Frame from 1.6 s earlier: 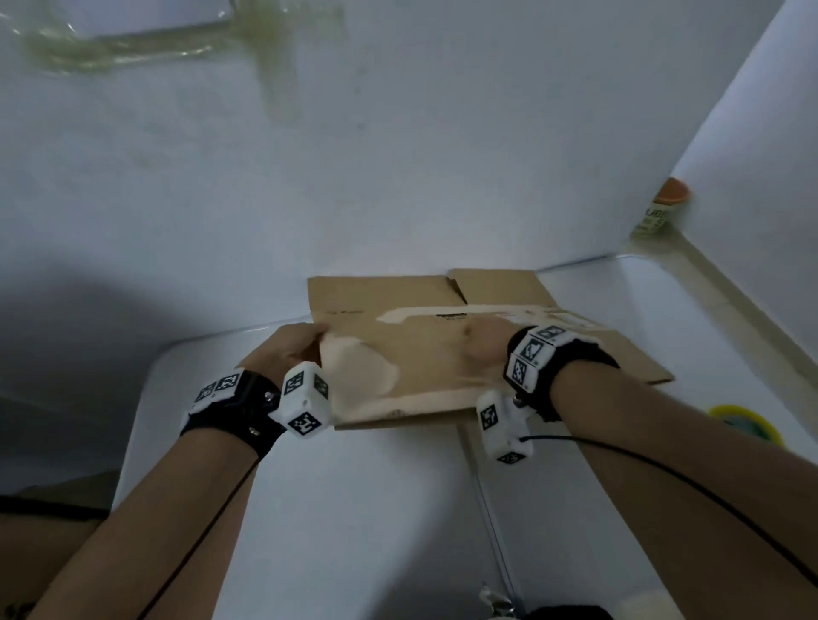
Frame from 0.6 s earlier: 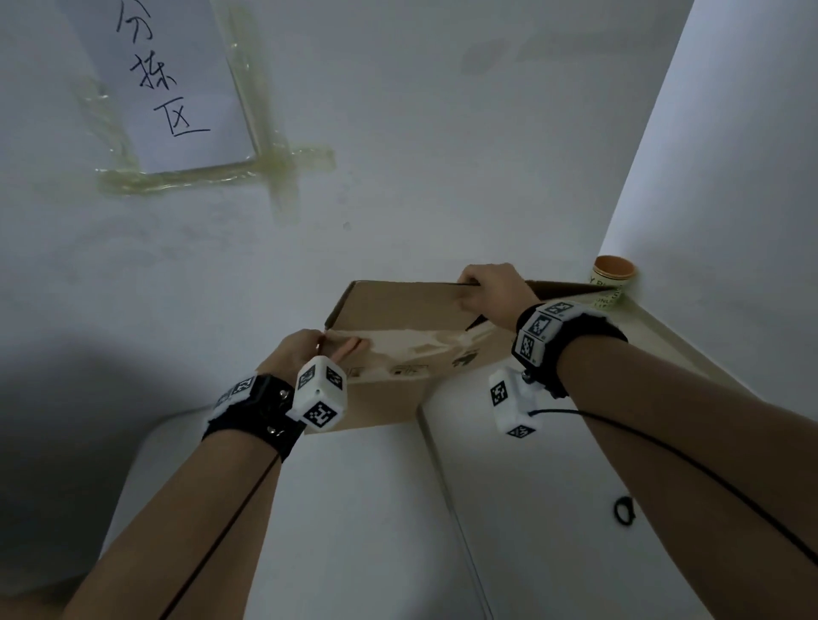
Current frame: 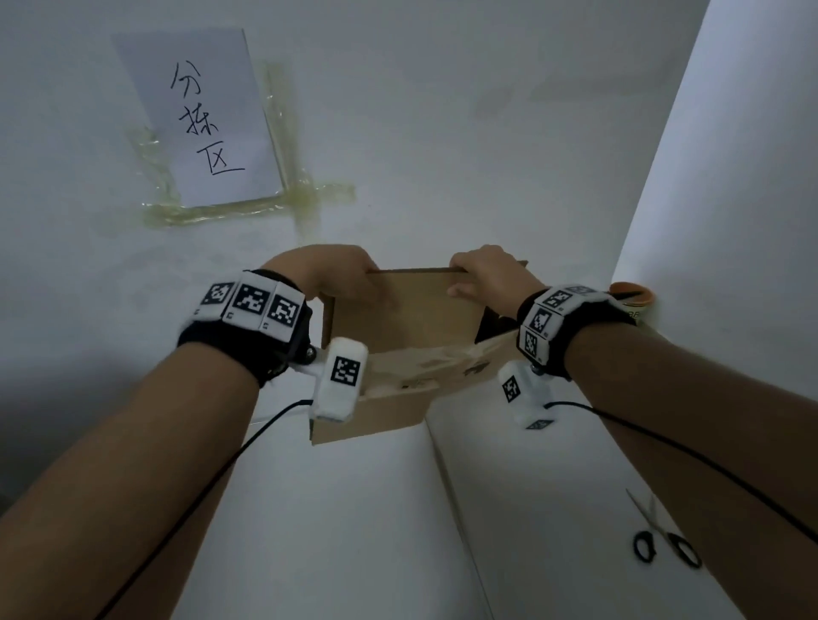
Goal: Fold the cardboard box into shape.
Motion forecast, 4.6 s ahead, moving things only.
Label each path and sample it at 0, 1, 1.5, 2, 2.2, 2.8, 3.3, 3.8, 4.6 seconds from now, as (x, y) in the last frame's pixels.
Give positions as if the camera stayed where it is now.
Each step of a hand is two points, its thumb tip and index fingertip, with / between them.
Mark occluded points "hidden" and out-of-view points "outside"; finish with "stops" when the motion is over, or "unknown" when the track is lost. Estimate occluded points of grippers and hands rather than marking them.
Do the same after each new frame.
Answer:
brown cardboard box: (406, 348) (434, 397) (476, 410) (482, 437) (439, 445) (514, 443) (560, 460) (536, 466) (492, 472)
left hand: (398, 296)/(384, 299) (395, 371)/(383, 376) (399, 370)/(389, 390) (394, 403)/(394, 416) (351, 424)/(351, 434) (414, 374)/(418, 390) (482, 437)/(489, 455) (455, 426)/(461, 431) (413, 478)/(412, 482)
right hand: (445, 283)/(453, 270) (457, 348)/(472, 321) (527, 366)/(531, 352) (557, 379)/(561, 366) (488, 374)/(491, 351) (604, 343)/(596, 341) (625, 394)/(678, 430) (604, 407)/(625, 425) (529, 393)/(554, 385)

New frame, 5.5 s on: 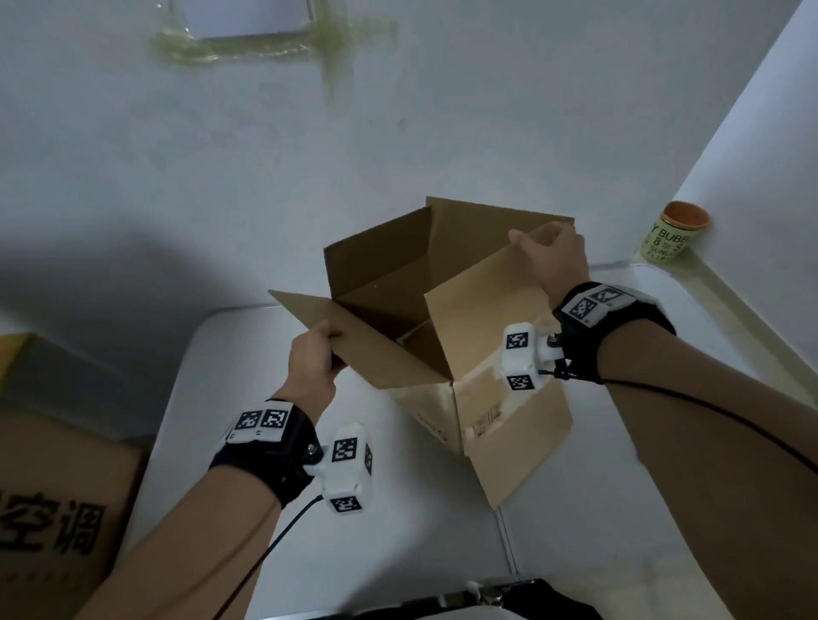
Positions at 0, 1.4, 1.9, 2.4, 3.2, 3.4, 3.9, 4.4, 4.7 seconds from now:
brown cardboard box: (441, 332) (500, 315) (497, 320) (480, 325) (482, 331) (481, 331) (478, 334) (480, 329) (466, 339)
left hand: (336, 331)/(342, 322) (452, 255)/(438, 265) (404, 291)/(400, 287) (393, 294)/(392, 286) (492, 357)/(469, 371) (479, 325)/(472, 363) (448, 349)/(475, 324) (418, 389)/(459, 337) (419, 394)/(461, 334)
right hand: (512, 229)/(544, 226) (513, 360)/(539, 323) (539, 382)/(554, 345) (532, 395)/(534, 378) (582, 428)/(538, 388) (545, 412)/(537, 377) (542, 376)/(574, 340) (511, 253)/(526, 230) (501, 321)/(494, 314)

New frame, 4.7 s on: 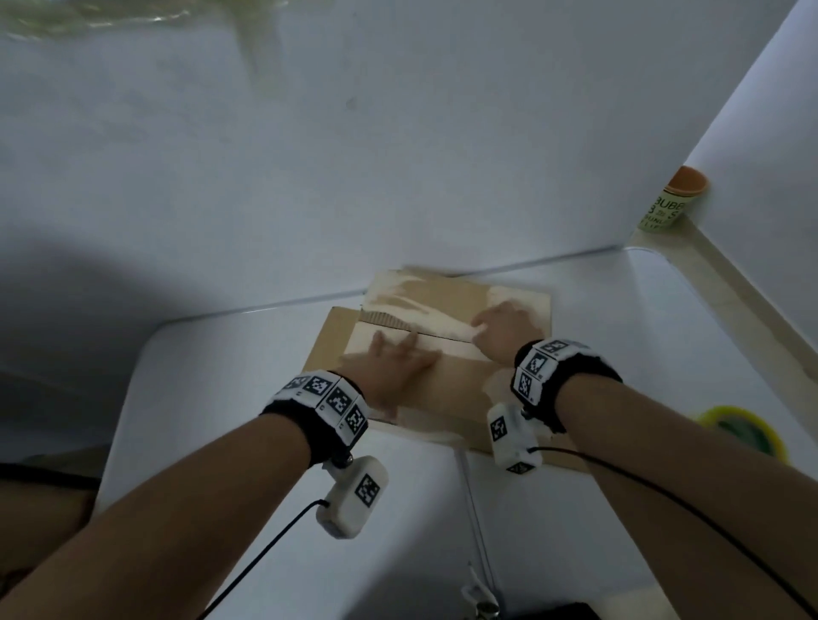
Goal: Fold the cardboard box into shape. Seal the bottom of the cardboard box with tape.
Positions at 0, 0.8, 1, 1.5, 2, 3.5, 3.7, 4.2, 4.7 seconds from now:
brown cardboard box: (441, 358) (479, 355) (486, 349) (500, 345) (502, 342) (454, 359) (448, 356) (454, 359) (472, 368)
yellow tape roll: (744, 435) (744, 435) (744, 435) (746, 441) (728, 426) (492, 250) (483, 262) (485, 263) (469, 278)
left hand: (389, 425)/(436, 352) (475, 405)/(482, 338) (525, 387)/(531, 327) (542, 385)/(565, 318) (540, 390)/(563, 319) (418, 410)/(433, 328) (417, 412)/(431, 329) (416, 415)/(427, 326) (410, 417)/(427, 328)
right hand: (480, 337)/(473, 326) (520, 367)/(543, 328) (529, 372)/(543, 330) (692, 429)/(723, 433) (716, 422)/(722, 428) (462, 246)/(487, 271) (462, 263)/(476, 275) (458, 273)/(469, 277) (455, 243)/(482, 270)

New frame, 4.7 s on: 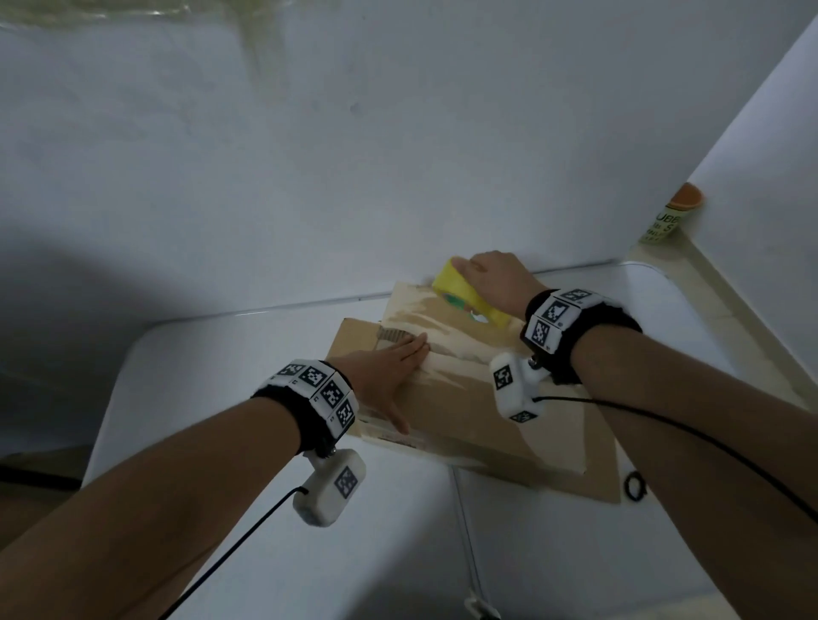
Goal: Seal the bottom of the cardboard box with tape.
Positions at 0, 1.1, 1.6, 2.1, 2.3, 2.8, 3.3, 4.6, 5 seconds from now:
brown cardboard box: (470, 386) (466, 399) (466, 399) (466, 399) (466, 399) (466, 399) (466, 399) (456, 385) (443, 386)
yellow tape roll: (470, 294) (477, 347) (477, 351) (459, 341) (457, 341) (449, 336) (463, 344) (450, 347) (429, 348)
left hand: (406, 434)/(424, 341) (457, 315)/(455, 311) (463, 301)/(458, 304) (429, 299)/(422, 295) (430, 300)/(426, 299) (424, 300)/(418, 304) (416, 310)/(418, 323) (379, 314)/(378, 326) (362, 329)/(363, 338)
right hand: (457, 258)/(485, 287) (469, 303)/(465, 326) (476, 302)/(474, 319) (447, 301)/(442, 310) (447, 300)/(441, 315) (448, 299)/(438, 299) (453, 309)/(448, 308) (416, 302)/(439, 309) (405, 307)/(434, 313)

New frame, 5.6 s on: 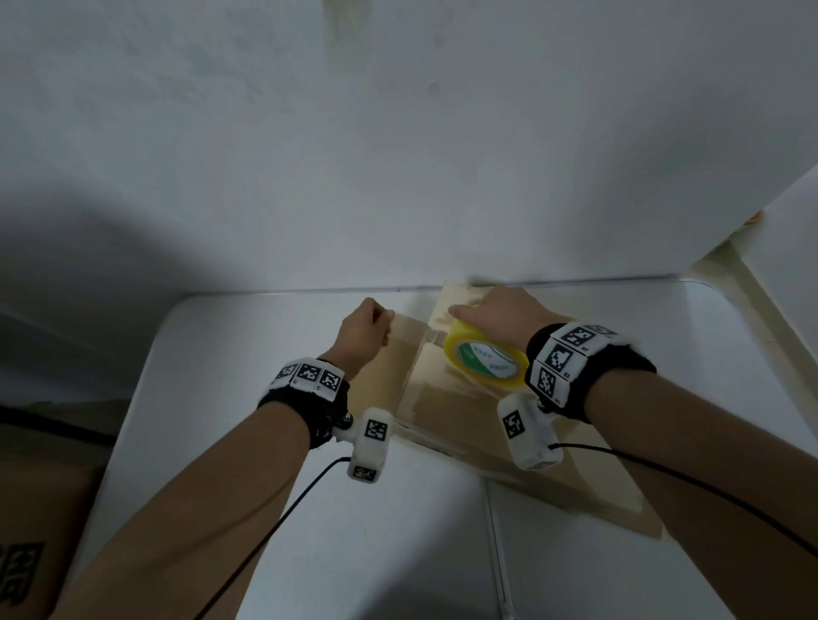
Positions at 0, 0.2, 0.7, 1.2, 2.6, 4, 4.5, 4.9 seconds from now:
brown cardboard box: (492, 399) (490, 393) (490, 393) (489, 397) (532, 406) (573, 431) (571, 462) (559, 443)
yellow tape roll: (486, 354) (480, 351) (474, 346) (477, 352) (595, 387) (660, 405) stops
left hand: (386, 308)/(385, 320) (394, 323)/(391, 331) (419, 339)/(418, 347) (423, 324)/(439, 346) (460, 377)/(446, 333) (465, 403)/(528, 346) (480, 396)/(528, 360) (519, 380)/(532, 341)
right hand: (451, 309)/(477, 316) (450, 307)/(475, 316) (448, 307)/(474, 316) (445, 308)/(474, 322) (516, 332)/(557, 348) (640, 402)/(675, 396) (650, 452)/(678, 465) (621, 441)/(649, 452)

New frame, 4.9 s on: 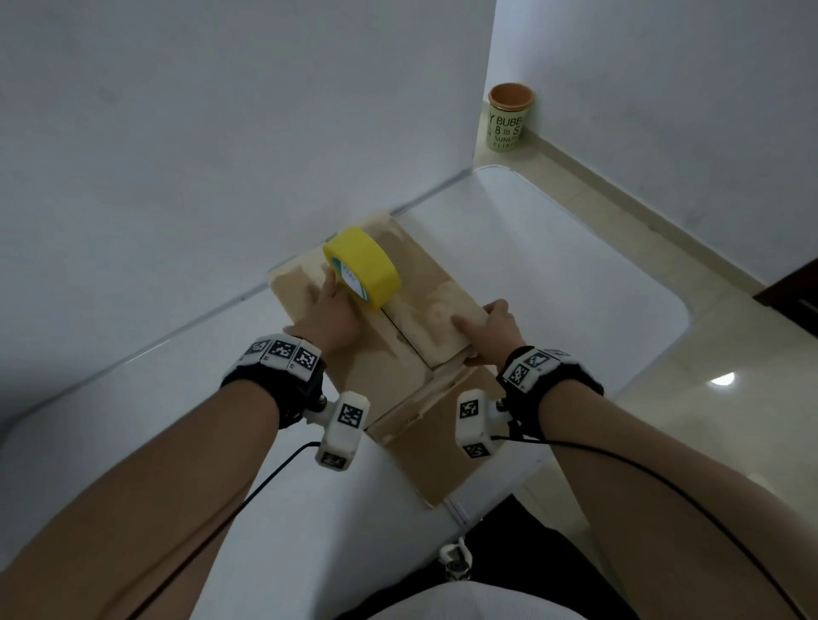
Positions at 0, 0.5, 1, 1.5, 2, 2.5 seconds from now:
yellow tape roll: (360, 266) (341, 264) (349, 274) (397, 336) (428, 372) (476, 437)
left hand: (353, 314)/(352, 277) (417, 407)/(377, 322) (415, 410)/(377, 324) (414, 409)/(375, 325) (416, 407)/(371, 327) (410, 404)/(371, 326)
right hand: (449, 315)/(479, 312) (374, 233)/(384, 239) (348, 248)/(359, 251) (386, 281)/(397, 277) (400, 302)/(424, 303) (439, 368)/(460, 399)

